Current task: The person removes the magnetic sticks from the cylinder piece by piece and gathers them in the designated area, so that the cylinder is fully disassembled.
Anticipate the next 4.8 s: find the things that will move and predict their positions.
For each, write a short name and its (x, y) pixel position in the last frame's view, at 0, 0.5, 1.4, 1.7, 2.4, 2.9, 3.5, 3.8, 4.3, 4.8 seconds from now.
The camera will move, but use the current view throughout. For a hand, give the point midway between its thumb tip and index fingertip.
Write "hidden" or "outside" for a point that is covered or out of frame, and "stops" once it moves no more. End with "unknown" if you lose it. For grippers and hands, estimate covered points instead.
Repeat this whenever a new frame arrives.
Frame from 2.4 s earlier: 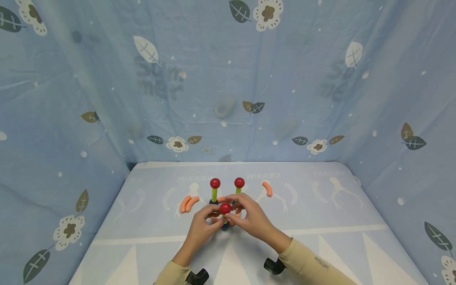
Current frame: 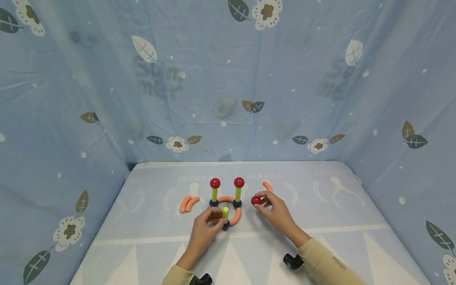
red magnetic ball: (256, 201) (275, 185) (273, 181) stops
left hand: (223, 217) (223, 217) (223, 217) (223, 217) (222, 217) (219, 214) (211, 208) (208, 204) (207, 195) (211, 191)
right hand: (253, 202) (272, 185) (274, 181) (274, 181) (275, 182) (269, 183) (258, 186) (250, 188) (236, 186) (222, 181)

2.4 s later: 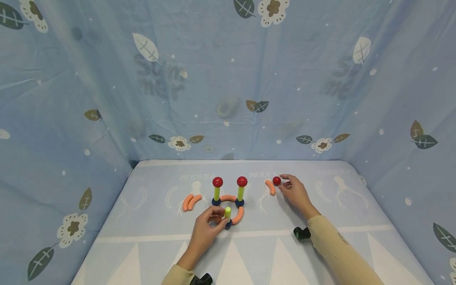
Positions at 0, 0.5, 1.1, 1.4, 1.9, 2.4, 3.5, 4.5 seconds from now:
left hand: (225, 217) (222, 214) (214, 208) (210, 204) (209, 194) (213, 190) stops
right hand: (278, 182) (273, 183) (261, 186) (253, 188) (239, 186) (225, 181) (214, 184) (215, 185)

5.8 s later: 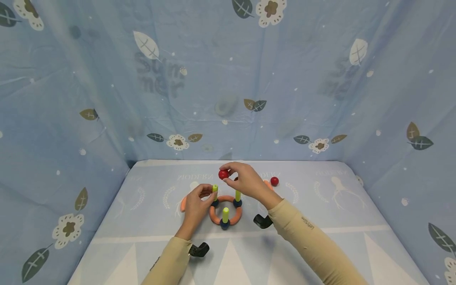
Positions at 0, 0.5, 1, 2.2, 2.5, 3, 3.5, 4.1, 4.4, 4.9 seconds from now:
red magnetic ball: (224, 174) (236, 172) (256, 170) (277, 185) stops
left hand: (213, 190) (213, 191) (213, 191) (209, 193) (208, 193) (208, 194) (213, 197) (223, 186) (231, 185) (236, 186)
right hand: (220, 176) (233, 172) (253, 171) (275, 185) (275, 185) (277, 185) (272, 185) (251, 183) (242, 181) (234, 182)

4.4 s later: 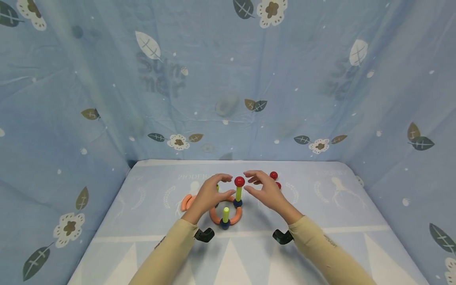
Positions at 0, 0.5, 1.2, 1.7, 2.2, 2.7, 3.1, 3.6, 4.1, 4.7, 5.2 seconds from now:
red magnetic ball: (239, 181) (239, 182) (238, 182) (244, 174) (257, 176) stops
left hand: (231, 185) (236, 186) (237, 188) (236, 188) (236, 188) (235, 187) (232, 186) (227, 186) (221, 190) (211, 199) (215, 216)
right hand: (242, 181) (235, 181) (235, 183) (241, 174) (254, 176) (255, 176) (255, 177) (257, 178) (256, 183) (248, 200) (238, 211)

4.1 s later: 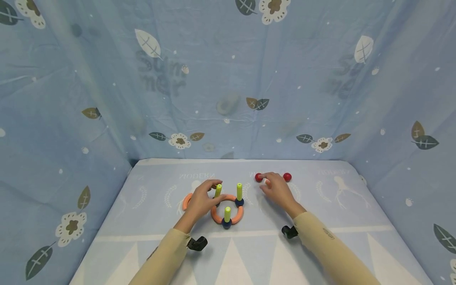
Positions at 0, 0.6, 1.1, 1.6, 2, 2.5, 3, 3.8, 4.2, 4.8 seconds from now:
lime green magnetic stick: (227, 215) (227, 215) (227, 215) (227, 215) (226, 215) (229, 209) (252, 206) (270, 206) (275, 209) (275, 209)
left hand: (223, 190) (212, 199) (217, 215) (223, 221) (224, 223) (225, 222) (225, 222) (225, 222) (226, 218) (234, 205)
right hand: (258, 183) (250, 200) (240, 211) (224, 217) (222, 218) (227, 214) (250, 212) (271, 210) (267, 203) (245, 196)

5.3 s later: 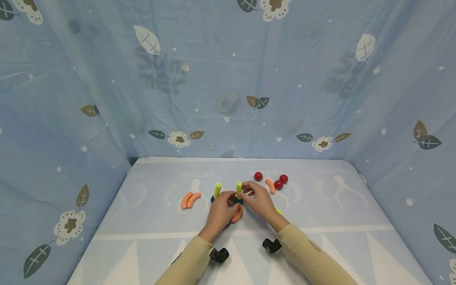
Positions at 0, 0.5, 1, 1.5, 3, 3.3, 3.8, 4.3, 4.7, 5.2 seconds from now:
lime green magnetic stick: (239, 190) (239, 190) (240, 190) (247, 185) (258, 198) stops
left hand: (236, 199) (236, 200) (236, 200) (236, 200) (237, 200) (237, 201) (234, 204) (223, 206) (210, 199) (214, 192)
right hand: (237, 190) (237, 190) (238, 191) (245, 186) (256, 193) (256, 193) (252, 193) (240, 197) (228, 199) (217, 198)

